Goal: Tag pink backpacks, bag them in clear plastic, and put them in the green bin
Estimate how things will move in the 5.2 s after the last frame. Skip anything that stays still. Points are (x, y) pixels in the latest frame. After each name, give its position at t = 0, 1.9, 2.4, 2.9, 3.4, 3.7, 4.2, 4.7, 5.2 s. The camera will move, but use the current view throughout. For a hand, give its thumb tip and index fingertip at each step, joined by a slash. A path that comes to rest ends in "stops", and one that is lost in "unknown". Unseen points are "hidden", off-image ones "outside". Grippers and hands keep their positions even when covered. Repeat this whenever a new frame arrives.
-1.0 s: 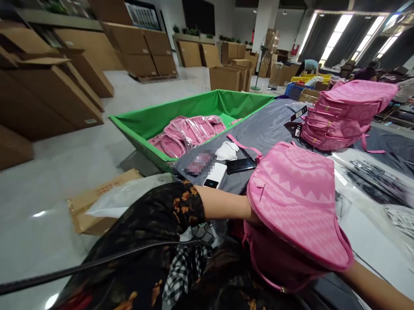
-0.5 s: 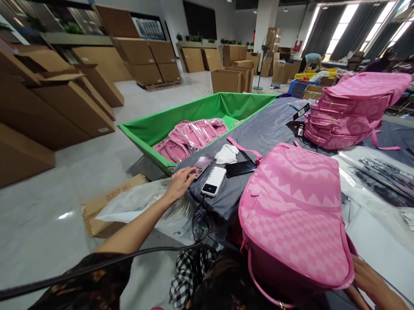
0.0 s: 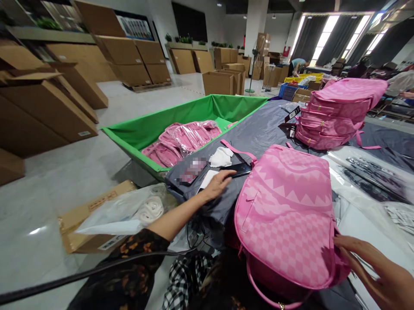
pink patterned backpack: hidden hidden hidden (286, 210) (284, 203) (297, 208) (296, 211) (288, 192) (292, 193)

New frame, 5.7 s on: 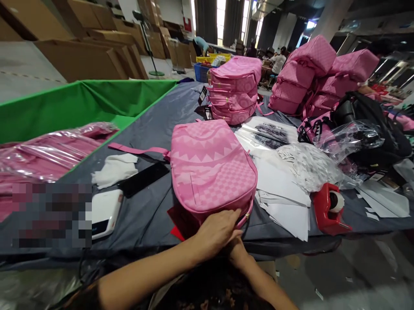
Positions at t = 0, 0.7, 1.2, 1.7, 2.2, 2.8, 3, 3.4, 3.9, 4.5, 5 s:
pink patterned backpack: (212, 174) (210, 173) (213, 179) (208, 181) (202, 183) (203, 180) (205, 181) (211, 177) (202, 175) (196, 176) (196, 176)
left hand: (242, 229)/(240, 223) (230, 229)/(224, 237) (197, 206)/(190, 191) unknown
right hand: (220, 237)/(216, 247) (249, 219)/(244, 212) (252, 217)/(246, 220) unknown

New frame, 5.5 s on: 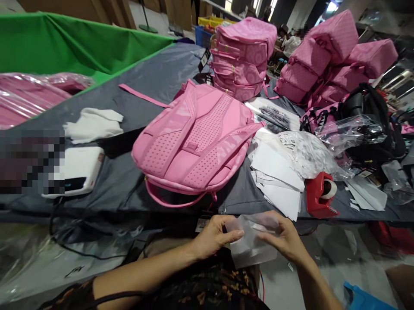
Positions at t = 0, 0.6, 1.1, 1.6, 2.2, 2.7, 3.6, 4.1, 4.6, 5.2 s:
translucent white wrapping sheet: (254, 239) (249, 231) (229, 234) (223, 233) (226, 232) (217, 247) (217, 246) (216, 241) (214, 243) (212, 240)
left hand: (245, 231)/(237, 238) (219, 205)/(218, 207) (220, 220)/(224, 220) (201, 213)/(203, 205) (210, 195)/(207, 195) (206, 201)/(203, 199) (207, 198)/(207, 196) (206, 203)/(208, 199) unknown
right hand: (258, 234)/(257, 222) (255, 209)/(250, 209) (214, 189)/(227, 197) (213, 199)/(217, 196) (223, 188)/(221, 189) (206, 207)/(206, 200) (212, 210)/(205, 204) (215, 196)/(211, 198) (210, 204)/(207, 199) (213, 196)/(214, 201)

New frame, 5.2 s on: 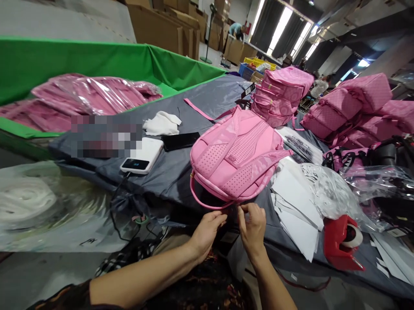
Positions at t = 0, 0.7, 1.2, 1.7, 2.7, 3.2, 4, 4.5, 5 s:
translucent white wrapping sheet: (235, 250) (256, 238) hidden hidden (251, 234) (248, 233) (241, 246) hidden hidden
left hand: (232, 215)/(231, 218) (243, 213)/(240, 212) unknown
right hand: (242, 207)/(240, 213) (293, 219)/(289, 218) (359, 253)/(355, 263) (342, 253)/(344, 273) (247, 208)/(247, 211) (242, 212)/(242, 214) (244, 220)/(242, 218) unknown

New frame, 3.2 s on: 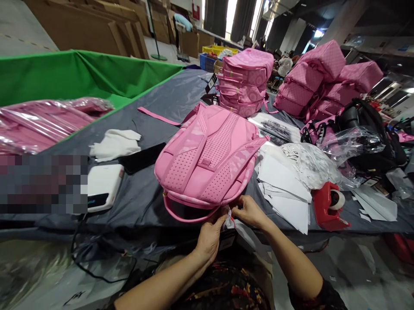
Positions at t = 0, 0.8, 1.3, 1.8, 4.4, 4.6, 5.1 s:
pink patterned backpack: (207, 158) (207, 158) (207, 158) (207, 158) (219, 168) (223, 167) (224, 173)
translucent white wrapping sheet: (241, 229) (236, 245) hidden hidden hidden hidden hidden
left hand: (229, 210)/(226, 204) (217, 232)/(222, 228) (50, 183)/(45, 176) (119, 152)/(124, 161) (201, 76)/(198, 93) (226, 99)/(215, 110) (231, 122)/(231, 113)
right hand: (231, 211)/(232, 212) (232, 219)/(232, 216) unknown

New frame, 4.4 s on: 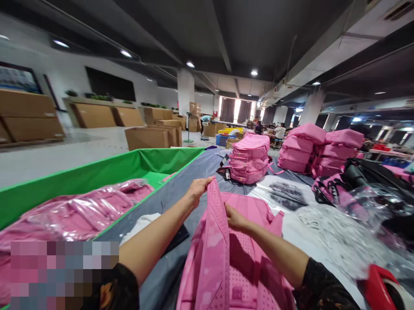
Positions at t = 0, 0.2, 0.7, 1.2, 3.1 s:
pink patterned backpack: (233, 258) (237, 259) (238, 261) (245, 259) (236, 265)
left hand: (217, 176)/(214, 184) (235, 185)/(227, 193) (241, 199)/(240, 190) (277, 212)/(281, 212) unknown
right hand: (215, 219)/(214, 217) (224, 280)/(217, 278) (279, 208)/(282, 211) (280, 208)/(281, 206) (255, 204)/(258, 197)

